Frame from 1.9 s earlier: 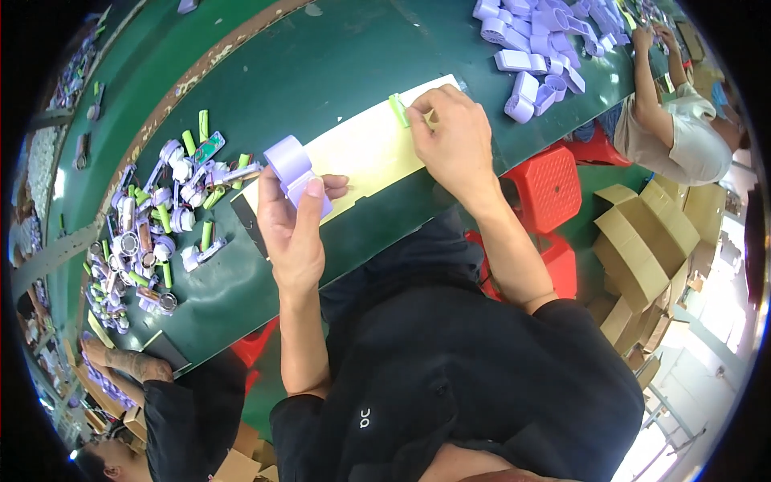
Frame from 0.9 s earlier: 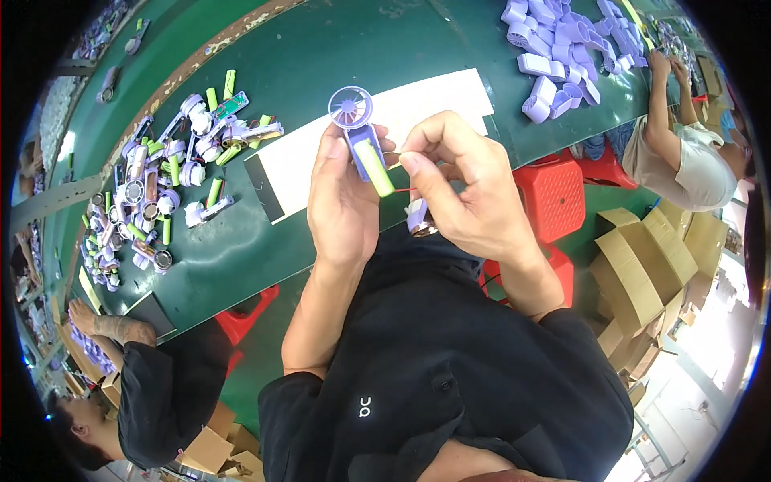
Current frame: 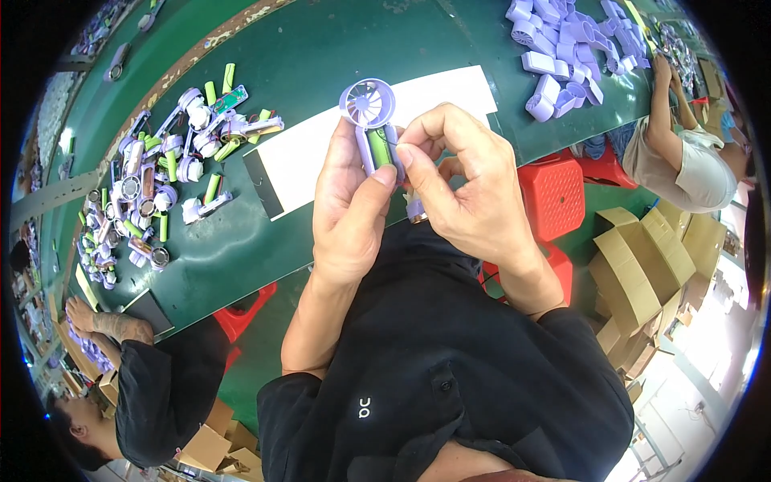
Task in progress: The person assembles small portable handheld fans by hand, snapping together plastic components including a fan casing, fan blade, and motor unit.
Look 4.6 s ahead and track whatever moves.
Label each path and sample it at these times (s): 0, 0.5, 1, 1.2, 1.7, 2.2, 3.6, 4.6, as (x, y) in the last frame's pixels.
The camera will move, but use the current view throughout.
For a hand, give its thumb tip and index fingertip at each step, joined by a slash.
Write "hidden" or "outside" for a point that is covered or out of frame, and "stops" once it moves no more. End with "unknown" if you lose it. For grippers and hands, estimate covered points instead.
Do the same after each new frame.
purple fan casing: (372, 124) (373, 128) (351, 142) (297, 186) (264, 269) (245, 259) (300, 207) (318, 190)
fan motor unit with green battery: (414, 205) (408, 206) (380, 209) (337, 229) (301, 296) (286, 290) (340, 257) (358, 245)
pale yellow backing sheet: (371, 133) (371, 133) (371, 133) (371, 133) (374, 130) (351, 115) (333, 107) (333, 107)
black foam pad: hidden hidden hidden hidden hidden hidden (311, 251) (326, 227)
left hand: (389, 169)/(373, 104) (382, 169)/(339, 103) (359, 181)/(317, 119) (316, 215)/(265, 168) (275, 287)/(241, 247) (256, 278)/(227, 238) (307, 239)/(264, 189) (326, 234)/(282, 180)
right hand: (405, 149)/(409, 144) (399, 169)/(410, 158) (386, 187)/(380, 177) (350, 226)/(334, 212) (295, 215)/(291, 190) (284, 218)/(293, 193) (316, 256)/(327, 247) (334, 221)/(336, 214)

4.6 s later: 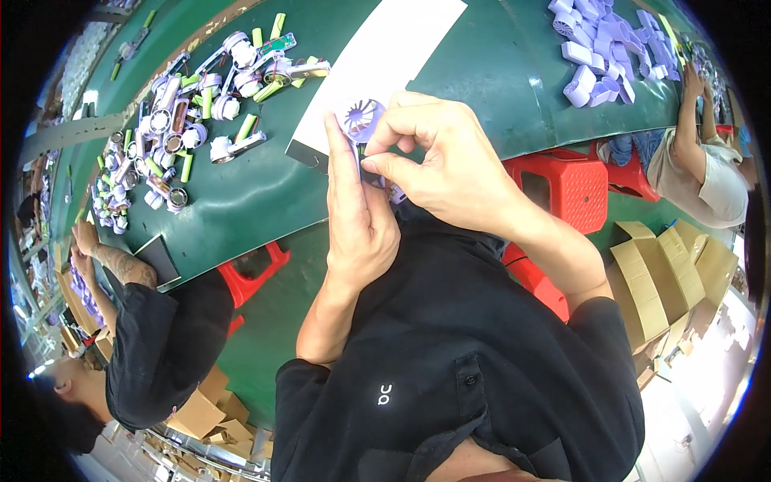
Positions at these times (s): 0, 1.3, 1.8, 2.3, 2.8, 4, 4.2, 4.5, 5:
purple fan casing: (361, 133) (348, 122) (372, 127) (358, 120) (361, 116) (334, 128) (349, 127) (374, 128) (367, 128)
fan motor unit with green battery: (395, 193) hidden (409, 188) (402, 188) (395, 188) (400, 196) (411, 198) (414, 193) (448, 172)
black foam pad: (367, 164) (354, 140) (375, 143) (370, 141) (364, 139) (343, 148) (359, 149) (377, 148) (370, 144)
left hand: (362, 180)/(327, 116) (359, 155)/(318, 104) (379, 158)/(338, 106) (376, 149)/(328, 95) (371, 163)/(320, 91) (361, 159)/(302, 99) (376, 162)/(316, 89) (388, 154)/(337, 87) (381, 140)/(351, 87)
right hand: (377, 158)/(380, 152) (379, 164)/(371, 137) (386, 147)/(386, 102) (365, 133)/(356, 111) (381, 152)/(363, 108) (431, 151)/(433, 98) (424, 203)/(402, 164) (431, 194)/(403, 172) (454, 195)/(458, 129)

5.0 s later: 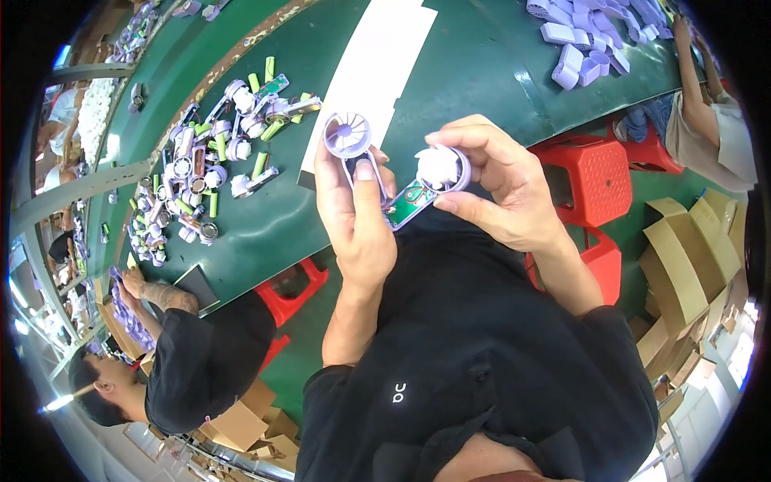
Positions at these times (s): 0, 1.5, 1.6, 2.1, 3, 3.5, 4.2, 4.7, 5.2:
purple fan casing: (354, 154) (409, 142) (442, 160) (443, 162) (449, 164) (441, 159) (431, 170) (362, 174) (249, 189)
fan motor unit with green battery: (429, 183) (437, 144) (464, 172) (454, 178) (462, 178) (430, 145) (415, 142) (355, 172) (236, 192)
left hand: (367, 163)/(334, 119) (430, 173)/(394, 105) (448, 179)/(429, 112) (458, 190)/(436, 146) (470, 196)/(436, 149) (400, 138)/(454, 182) (431, 174)/(471, 192) (387, 197)/(410, 183) (268, 202)/(295, 178)
right hand: (439, 204)/(432, 141) (437, 125)/(429, 89) (434, 96)/(419, 94) (440, 83)/(444, 113) (442, 78)/(441, 112) (376, 90)/(429, 128) (353, 94)/(376, 117) (420, 60)/(398, 91) (393, 153)/(385, 113)

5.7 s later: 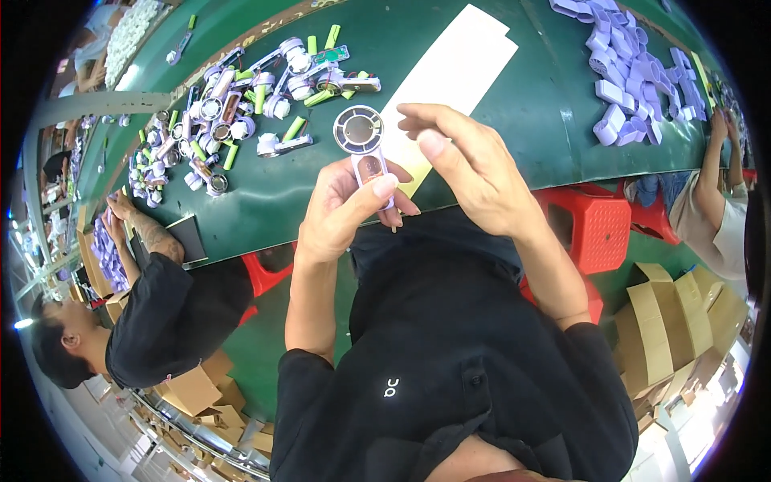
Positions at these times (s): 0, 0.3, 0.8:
purple fan casing: (366, 157) (419, 195) (464, 155)
left hand: (390, 179)/(404, 177) (444, 217)/(418, 193) (463, 191)/(418, 174)
right hand: (421, 140)/(407, 115) (404, 117)/(407, 146) (527, 60)/(461, 111)

